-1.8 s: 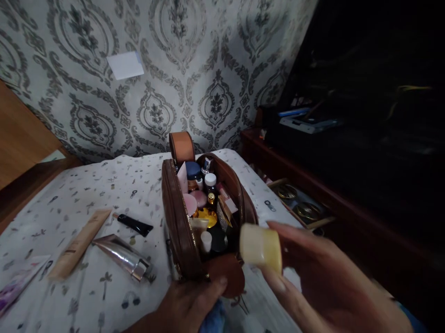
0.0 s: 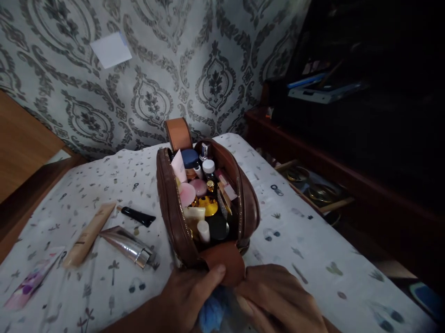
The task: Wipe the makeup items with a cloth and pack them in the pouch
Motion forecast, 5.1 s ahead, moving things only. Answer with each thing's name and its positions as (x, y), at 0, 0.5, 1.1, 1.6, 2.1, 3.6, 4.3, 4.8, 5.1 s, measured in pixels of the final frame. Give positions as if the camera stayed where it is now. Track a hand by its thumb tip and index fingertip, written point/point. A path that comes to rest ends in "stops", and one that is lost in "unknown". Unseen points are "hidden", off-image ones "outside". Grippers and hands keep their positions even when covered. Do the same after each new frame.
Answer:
blue cloth: (212, 313) (207, 316) (208, 319) outside outside (21, 278) (136, 264) (117, 244) (109, 240)
left hand: outside/(217, 268) (219, 322)/(216, 269) (214, 314)/(223, 278) outside/(236, 296) outside/(225, 313) (24, 261)/(28, 256) (136, 263)/(143, 252) (119, 244)/(122, 239) (107, 233)/(112, 229)

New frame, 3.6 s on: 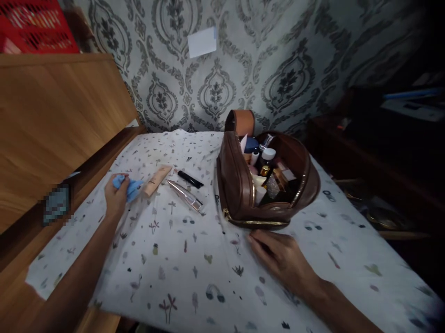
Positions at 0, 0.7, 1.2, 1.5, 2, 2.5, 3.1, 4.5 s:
blue cloth: (129, 187) (195, 206) (179, 191) (169, 188) (155, 184) (149, 196) (150, 196) (164, 231)
beige cosmetic tube: (156, 181) (156, 181) (156, 181) (156, 181) (156, 181) (154, 181) (154, 200) (148, 214)
left hand: (133, 178)/(131, 177) (196, 205)/(200, 201) (181, 191)/(182, 189) (170, 183)/(172, 182) (153, 180)/(152, 176) (151, 186)/(150, 182) (153, 183)/(157, 177) (166, 217)/(171, 214)
right hand: (249, 235)/(249, 247) (197, 213)/(195, 207) (195, 213)/(191, 202) (195, 215)/(187, 204) (195, 217)/(189, 204) (198, 214)/(188, 204) (185, 225)/(176, 219) (169, 241)/(166, 229)

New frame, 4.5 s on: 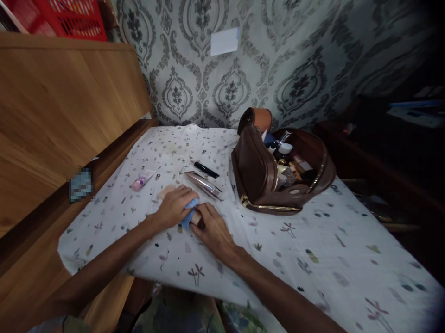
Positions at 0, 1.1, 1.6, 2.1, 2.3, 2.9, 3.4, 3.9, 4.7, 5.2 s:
blue cloth: (189, 212) (190, 209) (179, 190) (199, 210) (189, 201) (178, 194) stops
beige cosmetic tube: (174, 197) (183, 199) (194, 202) (189, 200) (202, 203) (197, 198) (196, 194) (197, 192) (201, 189) (200, 187)
left hand: (192, 200)/(195, 198) (193, 201)/(194, 197) (177, 183)/(183, 181) (201, 206)/(204, 201) (187, 190)/(188, 188) (184, 199)/(185, 187) (183, 197)/(184, 189) (182, 198)/(183, 190) (182, 196)/(183, 188) (181, 195)/(181, 187)
right hand: (193, 222)/(191, 211) (198, 212)/(196, 209) (203, 201)/(199, 204) (198, 210)/(199, 209) (203, 205)/(201, 206) (215, 195)/(215, 201) (214, 195)/(214, 193) (218, 194)/(215, 188) (218, 191)/(217, 187) (219, 195)/(214, 183)

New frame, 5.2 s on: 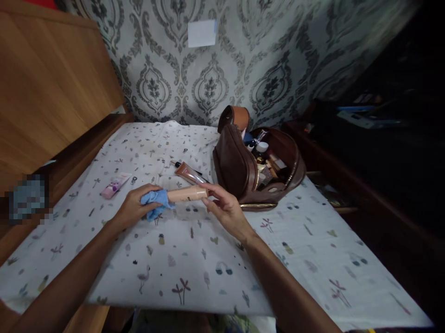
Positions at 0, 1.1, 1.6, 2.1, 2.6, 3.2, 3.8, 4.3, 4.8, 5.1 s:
blue cloth: (156, 203) (199, 200) (264, 152) (245, 162) (243, 164) (242, 165) (247, 161) (213, 151) (188, 177) (197, 187)
beige cosmetic tube: (181, 195) (226, 205) (373, 204) (318, 179) (281, 161) (269, 164) (270, 163) (260, 160) stops
left hand: (161, 200)/(161, 191) (189, 195)/(213, 186) (269, 147)/(275, 144) (256, 160)/(248, 158) (249, 161)/(245, 162) (248, 160)/(244, 163) (256, 159)/(250, 160) (217, 144)/(221, 135) (190, 173)/(192, 168) (200, 187)/(203, 181)
right hand: (202, 199)/(197, 185) (266, 225)/(257, 209) (423, 231)/(418, 212) (348, 195)/(350, 177) (301, 164)/(293, 158) (281, 173)/(279, 159) (297, 169)/(285, 177) (302, 187)/(292, 179) (231, 202)/(224, 189) (208, 199)/(205, 179)

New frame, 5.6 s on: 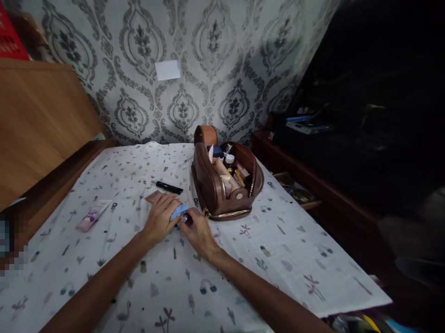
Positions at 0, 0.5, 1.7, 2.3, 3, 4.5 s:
blue cloth: (179, 212) (156, 209) (162, 212) (149, 217) (156, 219) (157, 220)
shiny silver cosmetic tube: (165, 204) (172, 215) (172, 221) (167, 220) (168, 226) (167, 227)
left hand: (182, 210)/(183, 208) (160, 204)/(160, 204) (164, 211)/(162, 208) (158, 207)/(152, 217) (165, 210)/(160, 221) (165, 214)/(163, 217)
right hand: (180, 220)/(179, 217) (179, 227)/(177, 215) (177, 231)/(174, 221) (174, 228)/(176, 216) (176, 233)/(172, 220) (172, 226)/(179, 230)

